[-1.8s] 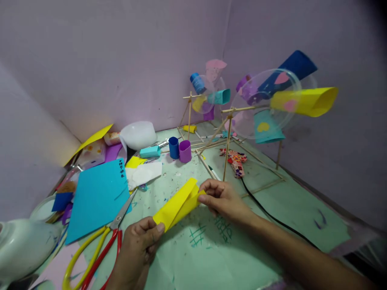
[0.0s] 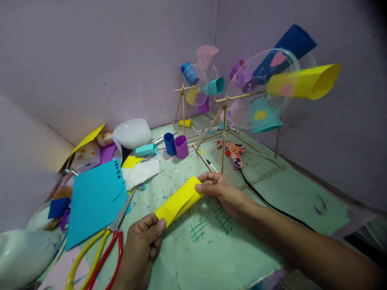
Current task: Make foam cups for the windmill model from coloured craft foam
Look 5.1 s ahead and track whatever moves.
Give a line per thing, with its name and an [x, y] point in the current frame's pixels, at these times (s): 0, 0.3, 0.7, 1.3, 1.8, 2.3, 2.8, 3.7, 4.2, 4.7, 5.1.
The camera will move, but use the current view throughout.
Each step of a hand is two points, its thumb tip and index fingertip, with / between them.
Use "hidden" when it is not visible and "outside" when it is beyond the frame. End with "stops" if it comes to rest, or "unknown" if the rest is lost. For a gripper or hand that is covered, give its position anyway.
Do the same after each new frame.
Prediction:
yellow craft foam sheet: [180, 201] [178, 202] [183, 206] [180, 214] [179, 233] [180, 234] [177, 227] [170, 227] [179, 223] [189, 231] [183, 227]
left hand: [169, 217]/[158, 230] [167, 218]/[153, 234] [167, 220]/[154, 239] [159, 222]/[155, 205] [161, 223]/[169, 223] [159, 222]/[164, 226] [160, 225]/[162, 217] [172, 245]/[174, 229] [172, 246]/[170, 226] [174, 256]/[174, 240] [159, 227]/[164, 231]
right hand: [194, 189]/[196, 183] [193, 188]/[194, 179] [190, 220]/[185, 184] [189, 227]/[183, 188] [187, 252]/[182, 250] [189, 258]/[186, 267] [190, 250]/[190, 255] [170, 244]/[167, 240] [197, 234]/[183, 217] [208, 248]/[195, 230] [196, 221]/[191, 222]

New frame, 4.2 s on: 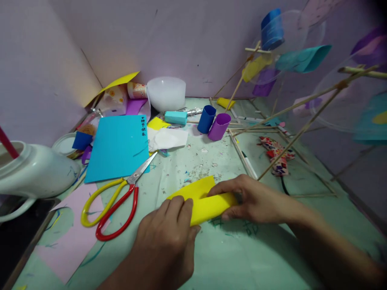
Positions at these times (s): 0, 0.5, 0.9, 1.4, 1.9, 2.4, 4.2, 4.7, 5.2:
yellow craft foam sheet: [203, 203] [212, 215] [206, 208] [206, 205] [207, 209] [206, 210] [200, 207] [215, 220] [237, 247]
left hand: [191, 222]/[192, 201] [192, 232]/[192, 216] [182, 198]/[182, 203] [172, 195]/[180, 190] [170, 206]/[176, 203] [172, 210]/[179, 204] [187, 202]/[174, 180] unknown
right hand: [221, 222]/[206, 198] [231, 240]/[219, 216] [225, 209]/[215, 207] [223, 200]/[218, 199] [227, 208]/[219, 204] [226, 210]/[219, 206] [272, 188]/[238, 186] [235, 222]/[217, 200] [253, 252]/[233, 231]

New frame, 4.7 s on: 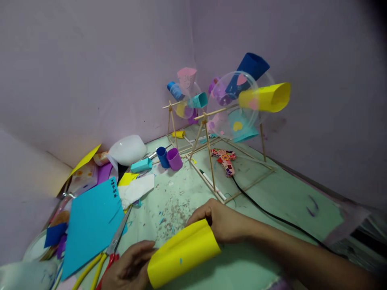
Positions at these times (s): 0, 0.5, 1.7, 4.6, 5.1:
yellow craft foam sheet: [183, 253] [192, 271] [189, 267] hidden hidden
right hand: [200, 245]/[182, 232] [199, 268]/[189, 257] [195, 265]/[191, 260] unknown

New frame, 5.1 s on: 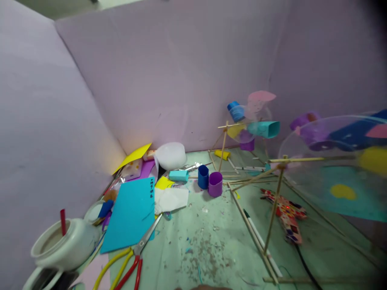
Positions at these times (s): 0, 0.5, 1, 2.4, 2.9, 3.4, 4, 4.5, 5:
yellow craft foam sheet: hidden [206, 277] [206, 248] [200, 266] [201, 268] [200, 268] [201, 265] [198, 271] [194, 272]

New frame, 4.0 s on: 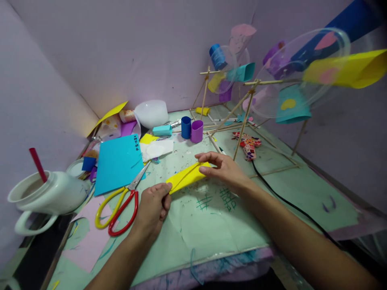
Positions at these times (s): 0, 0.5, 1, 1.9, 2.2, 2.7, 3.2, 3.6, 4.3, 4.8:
yellow craft foam sheet: [187, 177] [185, 181] [182, 182] [195, 199] [205, 207] [206, 203] [203, 189] [201, 189] [199, 183] [199, 186]
left hand: [173, 183]/[168, 197] [182, 186]/[177, 205] [179, 187]/[180, 197] [176, 187]/[179, 196] [183, 204]/[194, 196] [188, 231]/[197, 212] [188, 198]/[190, 198] [186, 192]/[188, 190] [185, 177]/[183, 187] [185, 180]/[183, 187]
right hand: [198, 168]/[199, 164] [188, 188]/[180, 189] [188, 186]/[180, 188] [198, 188]/[193, 173] [213, 190]/[205, 166] [232, 246]/[212, 206] [224, 192]/[218, 185] [219, 192]/[215, 185] [211, 176]/[211, 179] [211, 182]/[212, 181]

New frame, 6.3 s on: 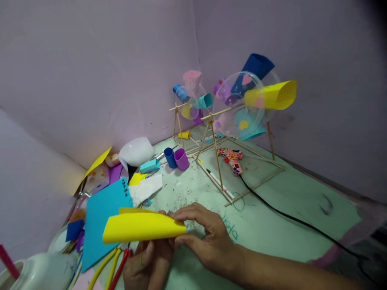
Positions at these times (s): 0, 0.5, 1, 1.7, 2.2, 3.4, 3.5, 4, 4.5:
yellow craft foam sheet: [144, 226] [144, 233] [140, 232] [144, 232] [142, 239] [151, 229] [151, 229] [152, 239] [170, 255]
left hand: [151, 240]/[152, 218] [157, 244]/[155, 225] [152, 243]/[149, 222] [156, 243]/[155, 218] [162, 252]/[158, 222] [161, 247]/[161, 224] [161, 246]/[161, 224] [176, 255]/[171, 223] unknown
right hand: [176, 240]/[173, 223] [180, 233]/[179, 224] [184, 227]/[176, 223] [188, 225]/[180, 230] [186, 231]/[184, 236] [182, 236]/[183, 241] [182, 235]/[182, 242] [189, 230]/[184, 236] [183, 236]/[182, 236]

